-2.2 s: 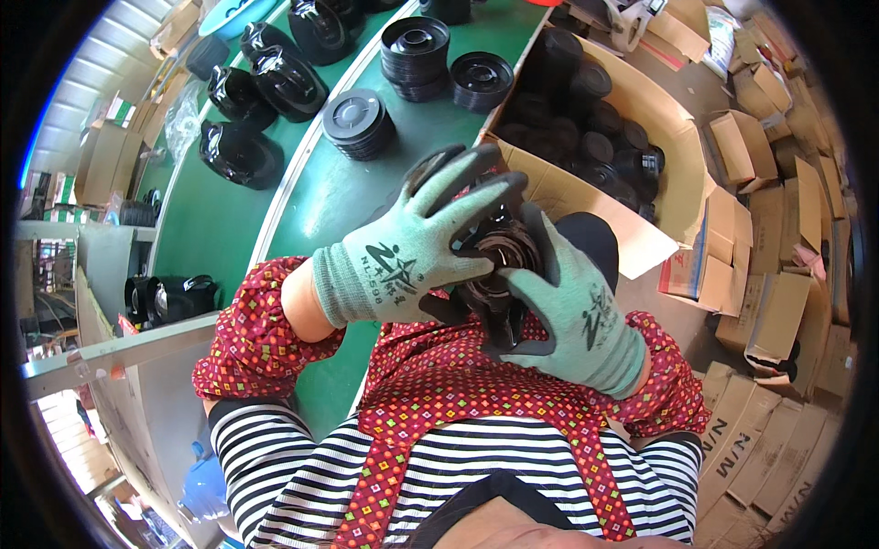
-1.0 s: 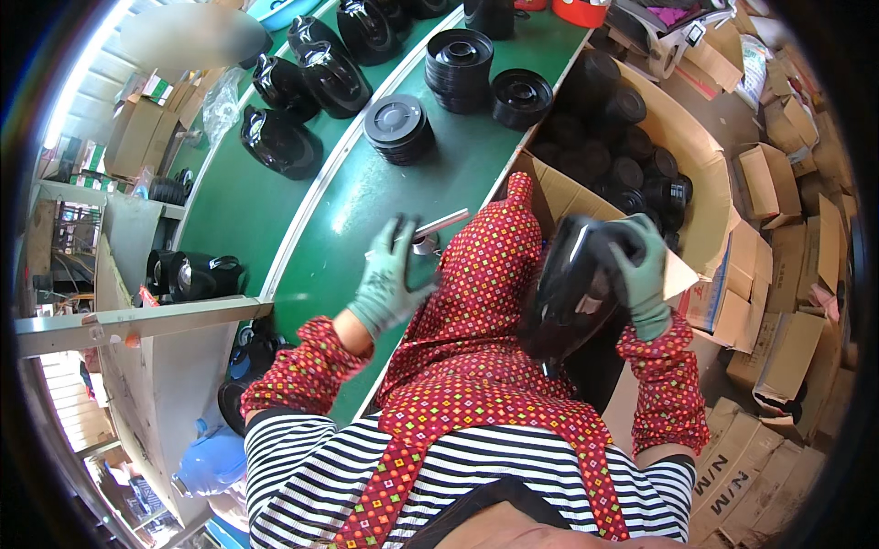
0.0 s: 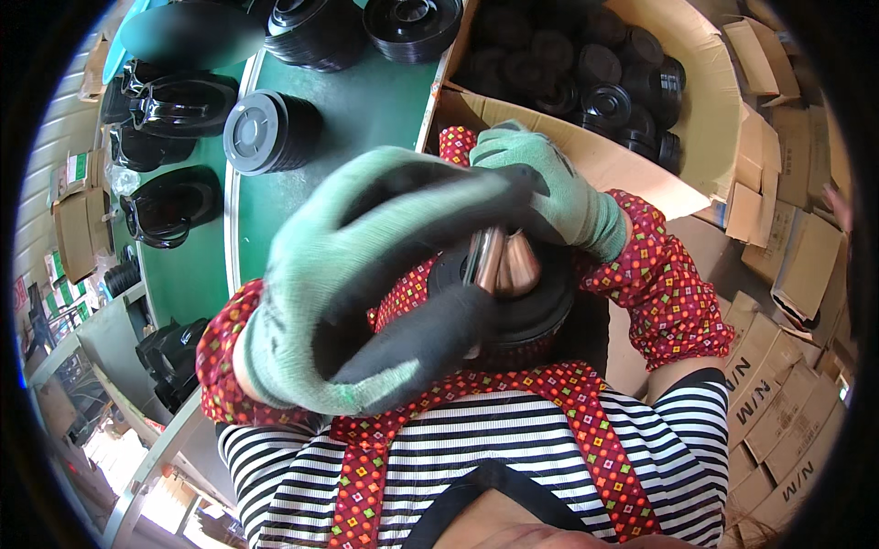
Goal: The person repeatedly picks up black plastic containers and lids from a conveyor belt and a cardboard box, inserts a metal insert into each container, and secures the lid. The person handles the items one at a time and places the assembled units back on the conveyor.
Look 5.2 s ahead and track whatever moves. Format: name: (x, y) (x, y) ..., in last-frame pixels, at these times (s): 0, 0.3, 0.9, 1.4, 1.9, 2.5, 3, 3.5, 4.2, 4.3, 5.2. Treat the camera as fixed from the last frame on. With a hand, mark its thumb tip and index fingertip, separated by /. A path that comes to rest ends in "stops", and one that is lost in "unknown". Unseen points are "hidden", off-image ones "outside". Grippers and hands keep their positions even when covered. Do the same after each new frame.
black thermos jug: (501, 309) (471, 278) (487, 299) (503, 320) (503, 320) (487, 296) (223, 276) (220, 212) (165, 193) stops
metal T-handle wrench: (494, 258) (491, 230) (469, 261) (457, 278) (496, 245) (400, 203) (419, 171) stops
left hand: (470, 331)/(503, 193) (598, 368)/(630, 307) (589, 318)/(582, 199) (421, 278)/(458, 189) (470, 228)/(469, 197) (375, 282)/(327, 228) (230, 328)/(232, 313) (173, 258)/(174, 247) (427, 66)/(431, 45) (529, 35)/(532, 28) outside
right hand: (477, 197)/(451, 179) (484, 212)/(459, 193) (476, 240)/(459, 204) (488, 273)/(484, 214) (523, 255)/(519, 184) (565, 250)/(562, 197) (344, 230)/(335, 212) (488, 209)/(468, 206) (639, 25)/(617, 37) (633, 12)/(610, 24) outside

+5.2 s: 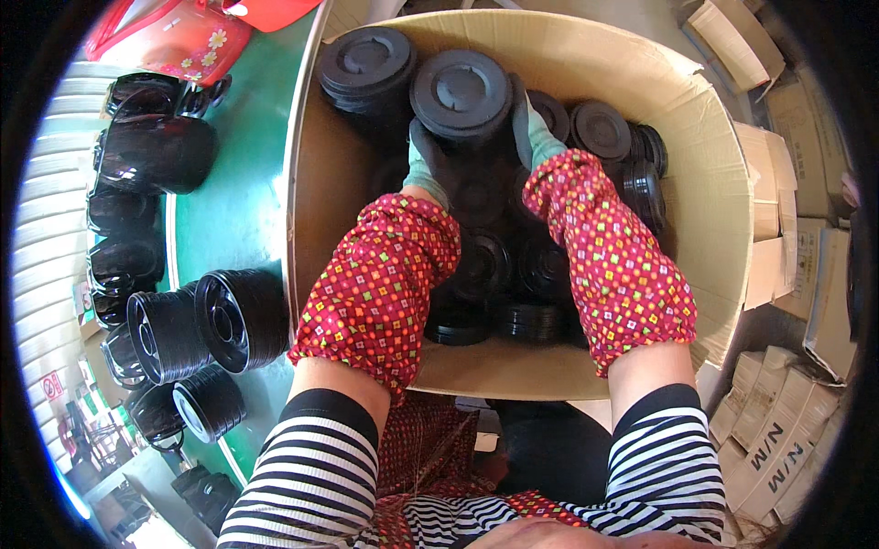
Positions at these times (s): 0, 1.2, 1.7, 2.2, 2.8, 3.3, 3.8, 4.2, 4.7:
black thermos jug: (209, 494) (209, 494) (209, 494) (209, 494) (185, 472) outside outside (282, 507) (293, 519)
stack of black plastic lids: (463, 110) (224, 433) (210, 396) (211, 427) stops
round black plastic lid: hidden hidden hidden hidden hidden hidden hidden (192, 388) outside
left hand: (425, 114)/(449, 97) (255, 438)/(221, 404) (208, 370)/(228, 338) (211, 406)/(196, 395) (200, 465)/(194, 468) outside (314, 519)/(317, 502) (284, 499)/(271, 476) (307, 513)/(296, 492)
right hand: (505, 74)/(477, 73) (254, 329)/(252, 307) (235, 321)/(245, 279) (280, 276)/(295, 248) (256, 495)/(239, 464) outside/(259, 514) outside/(267, 546) (212, 411)/(163, 367) outside/(230, 543)

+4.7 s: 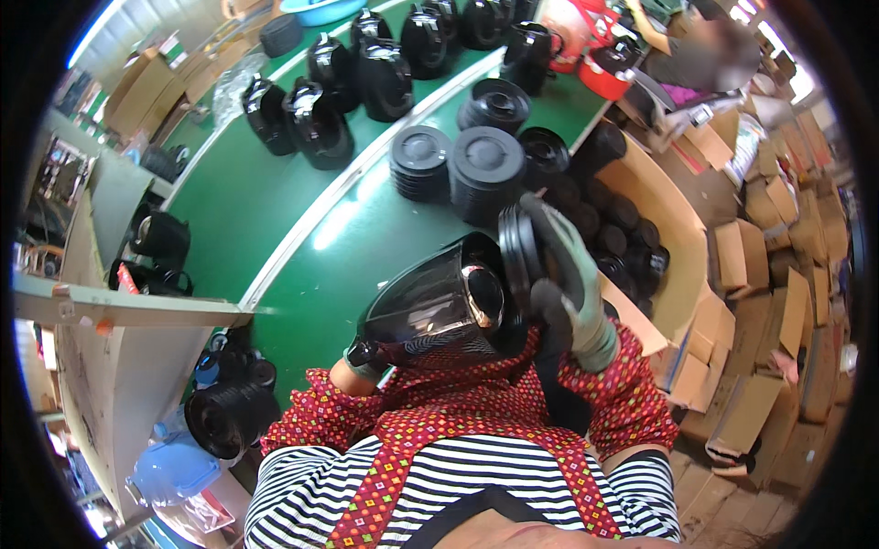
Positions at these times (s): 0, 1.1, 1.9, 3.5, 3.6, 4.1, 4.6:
black thermos jug: (437, 309) (511, 314) (503, 346) (514, 329) (503, 358) (518, 311) (510, 325)
round black plastic lid: (521, 261) (584, 312) (560, 360) (590, 344) (584, 370) (594, 330) hidden
left hand: (449, 317)/(467, 283) (448, 298)/(430, 258) (493, 333)/(511, 290) (492, 341)/(503, 295) (497, 352)/(514, 309) (459, 289)/(469, 244) (484, 271)/(496, 239)
right hand: (525, 287)/(533, 202) (606, 292)/(577, 256) (531, 423)/(548, 362) (555, 438)/(614, 331) (545, 450)/(559, 376) (609, 325)/(605, 274) (499, 357)/(543, 297)

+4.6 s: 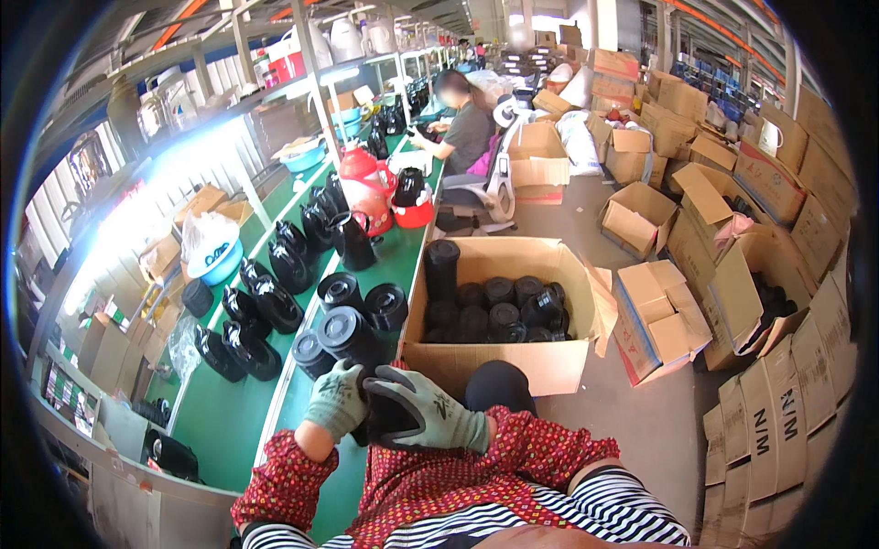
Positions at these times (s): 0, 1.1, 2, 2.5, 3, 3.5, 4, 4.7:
black thermos jug: (382, 409) (385, 399) (382, 390) (450, 394) (423, 410) (408, 352) (410, 363) (435, 373)
metal T-handle wrench: (338, 400) (338, 400) (338, 400) (338, 400) (363, 407) (389, 328) (414, 337) (418, 359)
round black plastic lid: hidden hidden hidden (475, 348) (433, 398) (433, 383) (417, 395) (426, 405)
left hand: (367, 393)/(365, 371) (406, 441)/(405, 404) (406, 431)/(398, 388) (417, 462)/(384, 409) (355, 437)/(355, 410) (390, 374)/(393, 338) (497, 381)/(498, 356) (415, 354)/(432, 345)
right hand: (390, 432)/(376, 379) (436, 425)/(408, 402) (427, 426)/(406, 379) (476, 347)/(472, 350) (443, 401)/(437, 386) (414, 361)/(400, 342) (417, 374)/(406, 374) (433, 381)/(421, 373)

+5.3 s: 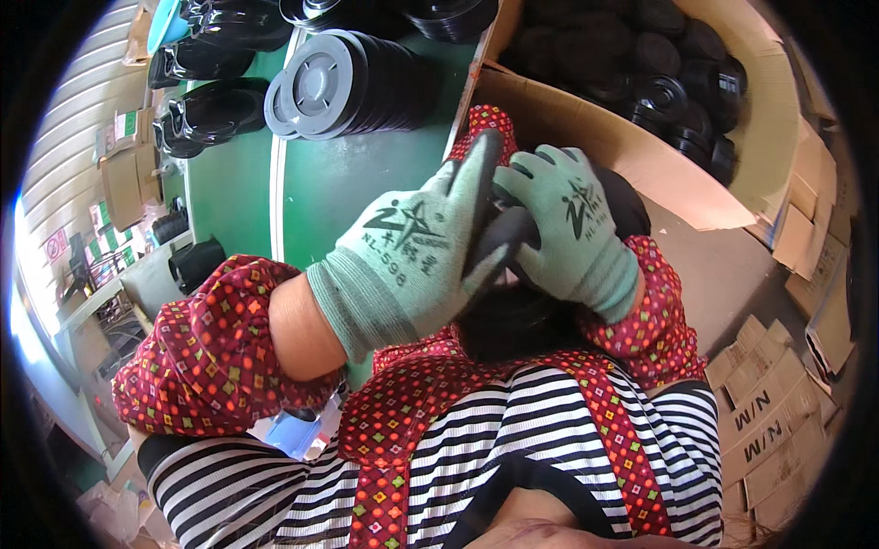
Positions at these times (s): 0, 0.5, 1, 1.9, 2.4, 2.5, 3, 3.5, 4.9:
black thermos jug: (511, 329) (511, 329) (504, 333) (420, 286) (227, 210) (223, 183) (226, 149) stops
black thermos jug: (198, 264) (198, 264) (198, 264) (198, 264) (198, 264) (198, 264) (198, 264) (197, 241) (373, 294)
metal T-handle wrench: (505, 272) (524, 223) (424, 160) (377, 227) stops
round black plastic lid: (511, 313) (511, 313) (525, 261) hidden hidden hidden hidden hidden hidden
left hand: (486, 237)/(490, 140) (491, 234)/(528, 172) (393, 183)/(391, 159) (417, 346)/(403, 314) (245, 216)/(254, 208) (238, 186)/(246, 185) (205, 204)/(187, 239) (205, 226)/(192, 245) (407, 350)/(423, 280)
right hand: (481, 238)/(491, 190) (505, 249)/(544, 199) (560, 278)/(566, 214) (498, 199)/(469, 169) (433, 224)/(423, 201) (431, 239)/(419, 214) (435, 255)/(416, 228) (429, 255)/(414, 230) (356, 224)/(342, 168)

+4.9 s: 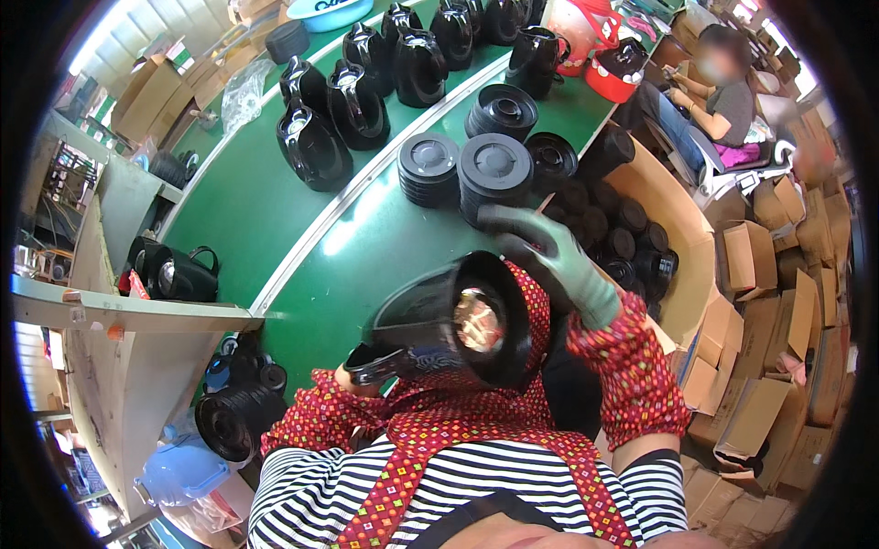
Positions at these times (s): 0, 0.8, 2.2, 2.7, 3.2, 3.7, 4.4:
black thermos jug: (446, 325) (454, 317) (531, 339) (548, 346) (544, 332) (537, 330) (535, 335)
round black plastic lid: (533, 261) (530, 304) (585, 346) (610, 359) (628, 356) (609, 351) (613, 357)
left hand: (450, 388)/(477, 334) (458, 376)/(478, 328) (480, 330)/(466, 282) (485, 325)/(491, 284) (478, 323)/(492, 288) (476, 303)/(489, 278) (470, 302)/(484, 278)
right hand: (502, 253)/(492, 219) (514, 349)/(533, 249) (618, 339)/(594, 289) (625, 375)/(624, 296) (608, 394)/(641, 309) (613, 365)/(612, 296) (615, 361)/(619, 313)

